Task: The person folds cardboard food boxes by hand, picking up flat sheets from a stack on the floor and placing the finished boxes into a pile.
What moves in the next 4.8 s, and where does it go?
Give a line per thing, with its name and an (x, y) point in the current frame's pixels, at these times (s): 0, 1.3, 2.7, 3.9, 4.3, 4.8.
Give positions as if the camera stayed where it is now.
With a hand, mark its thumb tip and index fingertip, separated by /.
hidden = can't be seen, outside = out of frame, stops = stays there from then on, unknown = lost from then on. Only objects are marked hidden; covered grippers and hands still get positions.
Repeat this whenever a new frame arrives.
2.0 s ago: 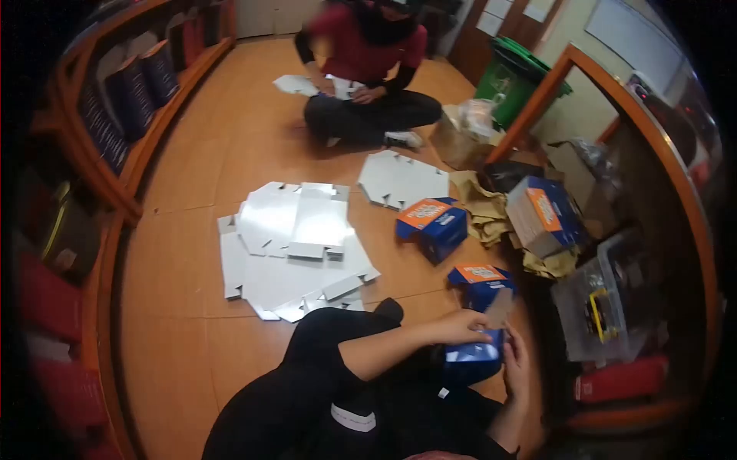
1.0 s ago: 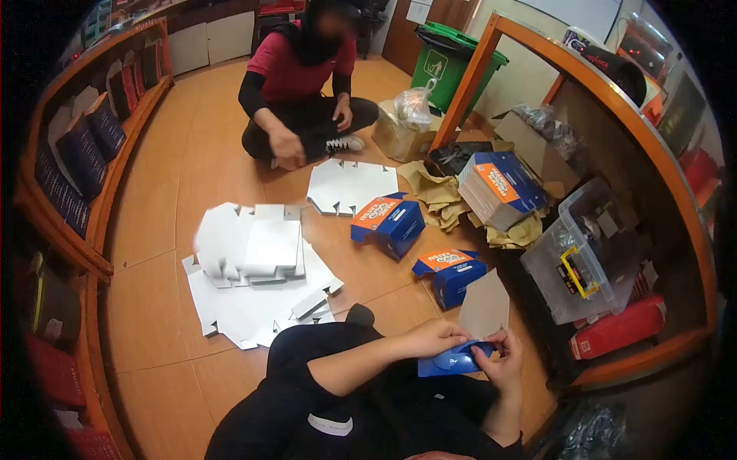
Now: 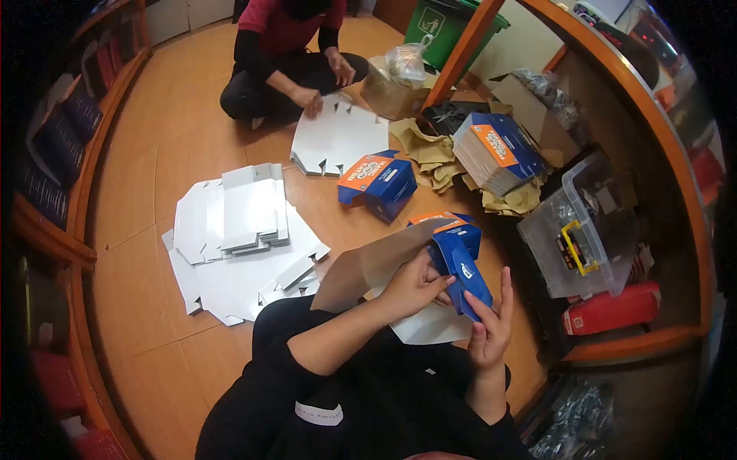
blue and orange cardboard food box: (420, 270) (440, 228) stops
blue and orange cardboard food box: (234, 210) (238, 211) (473, 345) (471, 291) (460, 298) (463, 298)
left hand: (450, 277)/(448, 256) (273, 229)/(272, 230) (445, 321)/(440, 323) (430, 307)/(431, 273) (425, 318)/(431, 288) (426, 315)/(431, 280)
right hand: (476, 320)/(473, 290) (473, 334)/(505, 295) (494, 330)/(511, 327) (432, 360)/(459, 333) (447, 333)/(474, 288) (451, 350)/(451, 315)

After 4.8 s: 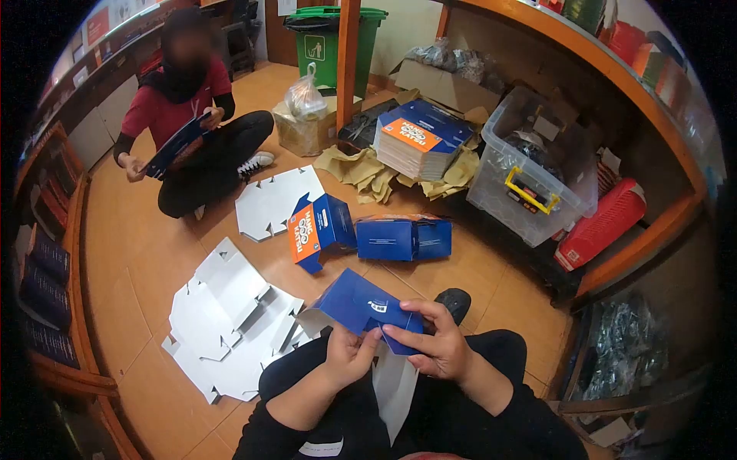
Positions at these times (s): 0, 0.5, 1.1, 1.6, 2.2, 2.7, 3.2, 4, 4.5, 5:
blue and orange cardboard food box: (366, 316) (371, 325) (349, 271) (403, 310) (406, 314) (400, 333) (404, 350) (402, 352) (359, 300) (363, 306)
left hand: (376, 334)/(364, 302) (389, 362)/(382, 314) (317, 311)/(316, 271) (369, 344)/(375, 342) (387, 372)/(396, 367) (404, 354)/(411, 322) (401, 354)/(401, 352) (397, 347)/(409, 344) (363, 309)/(360, 283) (373, 318)/(362, 290)
right hand: (405, 358)/(391, 327) (415, 360)/(422, 310) (432, 337)/(433, 309) (435, 317)/(434, 308) (432, 313)/(433, 300) (410, 333)/(405, 322) (423, 339)/(415, 322) (412, 362)/(396, 338) (382, 355)/(380, 318) (380, 342)/(376, 304)

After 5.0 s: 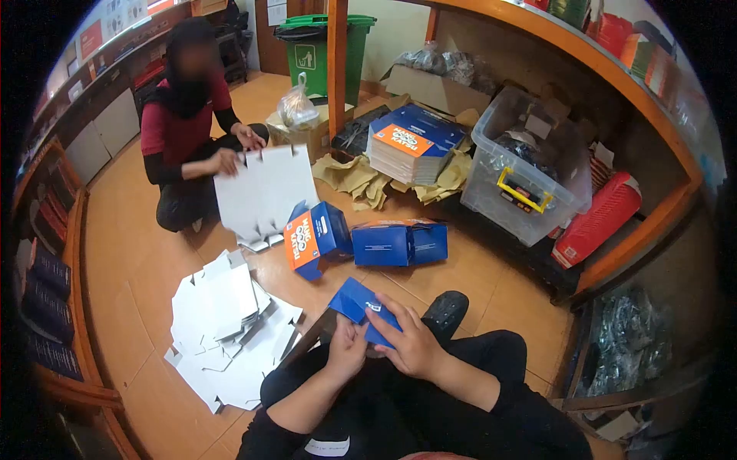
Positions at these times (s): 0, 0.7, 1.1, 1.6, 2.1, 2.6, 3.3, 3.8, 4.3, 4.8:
blue and orange cardboard food box: (359, 313) (385, 278) stops
blue and orange cardboard food box: (219, 299) (219, 299) (219, 297) (218, 297) (234, 291) (427, 326) (395, 364) (363, 299) (357, 322) (370, 318)
left hand: (369, 324)/(356, 297) (270, 297)/(265, 279) (252, 319)/(252, 312) (238, 315)/(235, 314) (240, 272)/(234, 272) (425, 339)/(417, 330) (435, 341)/(440, 343) (365, 301)/(366, 279) (404, 317)/(389, 287) (430, 356)/(423, 315)
right hand: (375, 348)/(369, 310) (416, 334)/(411, 292) (434, 353)/(425, 326) (447, 356)/(436, 330) (466, 356)/(463, 319) (471, 326)/(484, 319) (436, 358)/(435, 342) (380, 378)/(375, 335) (399, 337)/(399, 302) (411, 338)/(439, 267)

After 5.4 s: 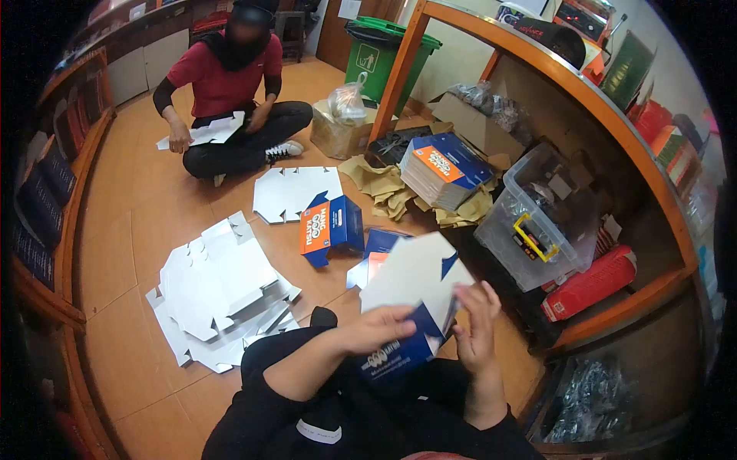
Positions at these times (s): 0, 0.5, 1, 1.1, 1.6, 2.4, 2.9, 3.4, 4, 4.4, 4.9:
blue and orange cardboard food box: (405, 313) (422, 327) (436, 323) (434, 329) (424, 342) (410, 350) (403, 294) (397, 301) (480, 310) stops
left hand: (412, 322)/(427, 321) (417, 344)/(420, 337) (427, 344)/(436, 327) (431, 343)/(436, 335) (434, 341)/(432, 348) (424, 334)/(433, 334) (410, 293)/(405, 270) (413, 314)/(416, 282) (269, 287)/(266, 271) (249, 300)/(245, 303) (221, 275)/(220, 279)
right hand: (451, 324)/(454, 293) (445, 316)/(458, 296) (485, 317)/(495, 298) (497, 313)/(508, 291) (448, 351)/(450, 334) (428, 356)/(430, 325) (415, 335)/(427, 299) (408, 316)/(422, 280) (455, 318)/(472, 287) (470, 335)/(492, 305) (512, 342)/(549, 321)

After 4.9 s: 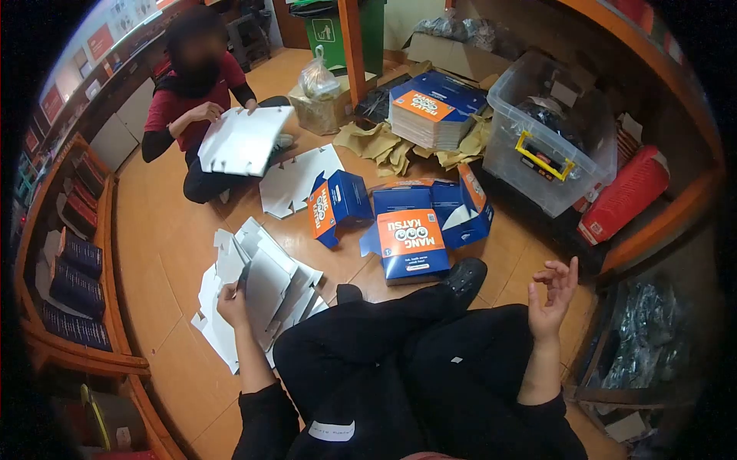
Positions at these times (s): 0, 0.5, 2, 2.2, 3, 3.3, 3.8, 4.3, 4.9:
blue and orange cardboard food box: (236, 270) (206, 239) (429, 241) (382, 239) (374, 275) (377, 266) (383, 262) (363, 275) (371, 276)
left hand: (237, 284)/(239, 286) (213, 264)/(214, 264) (382, 273)/(391, 247) (369, 290)/(367, 251) (410, 305)/(396, 265) (404, 298)/(388, 257) (370, 280)/(360, 237) (394, 295)/(375, 255) (411, 320)/(407, 280)
right hand: (531, 286)/(570, 255) (539, 293)/(578, 264) (430, 354)/(441, 292) (401, 352)/(394, 316) (393, 303)/(386, 261) (382, 319)/(378, 268) (406, 353)/(382, 294) (394, 306)/(395, 257) (397, 314)/(416, 236)

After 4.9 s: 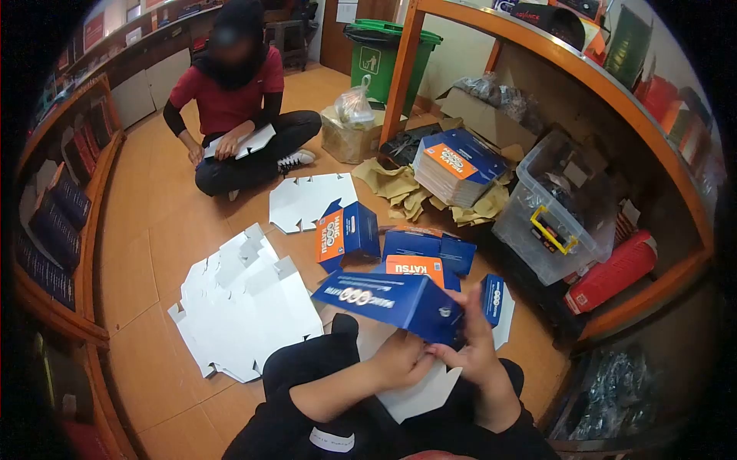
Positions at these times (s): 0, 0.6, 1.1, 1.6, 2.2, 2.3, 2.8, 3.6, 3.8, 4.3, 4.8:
blue and orange cardboard food box: (397, 313) (413, 293) (415, 326) (452, 346) (448, 347) (456, 345) (445, 352) (413, 307) (406, 309) (397, 270) (397, 270)
left hand: (433, 359)/(440, 322) (371, 324)/(399, 271) (424, 347)/(441, 332) (463, 368)/(469, 346) (452, 348)/(455, 340) (452, 347)/(454, 343) (448, 344)/(457, 340) (426, 317)/(424, 293) (431, 324)/(428, 299) (273, 307)/(266, 290) (255, 291)/(248, 292)
right hand: (427, 351)/(467, 284) (436, 346)/(464, 318) (468, 343)/(479, 308) (463, 348)/(460, 337) (476, 344)/(473, 323) (472, 358)/(475, 335) (457, 354)/(458, 338) (445, 331)/(443, 307) (431, 319)/(435, 291) (432, 378)/(437, 326) (448, 371)/(461, 315)

